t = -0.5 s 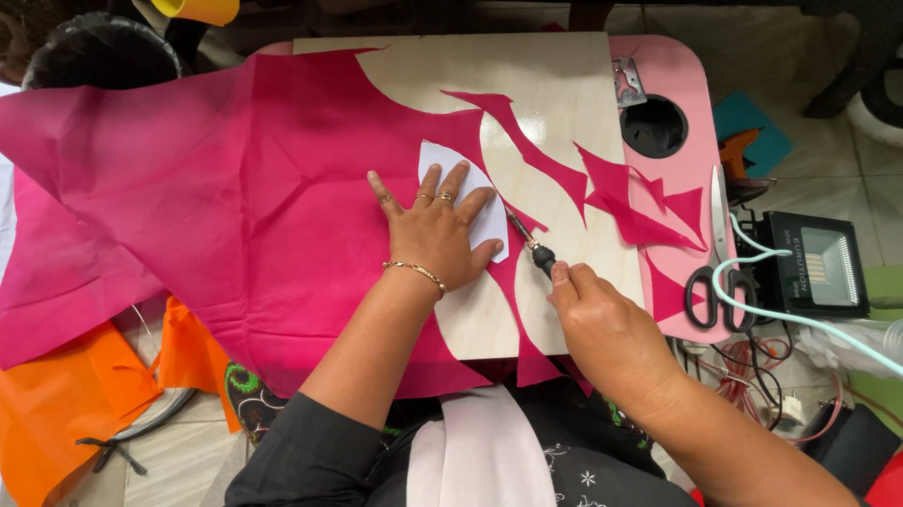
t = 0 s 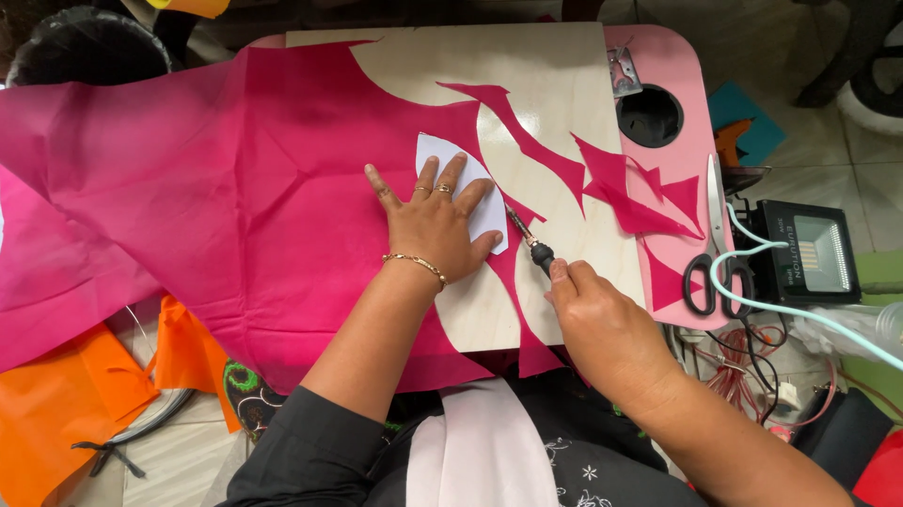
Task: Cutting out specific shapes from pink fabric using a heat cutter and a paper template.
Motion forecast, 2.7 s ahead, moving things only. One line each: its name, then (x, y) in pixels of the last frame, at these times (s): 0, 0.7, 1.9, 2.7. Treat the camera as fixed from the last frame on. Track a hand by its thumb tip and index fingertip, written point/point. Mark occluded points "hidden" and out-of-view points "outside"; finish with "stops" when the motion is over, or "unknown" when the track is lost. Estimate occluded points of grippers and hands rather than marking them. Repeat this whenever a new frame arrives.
black-handled heat cutter: (540, 253) (539, 263) (538, 283) (538, 297)
right hand: (567, 295)/(563, 270) (554, 309)/(561, 281) (569, 333)/(554, 295) (570, 346)/(553, 308)

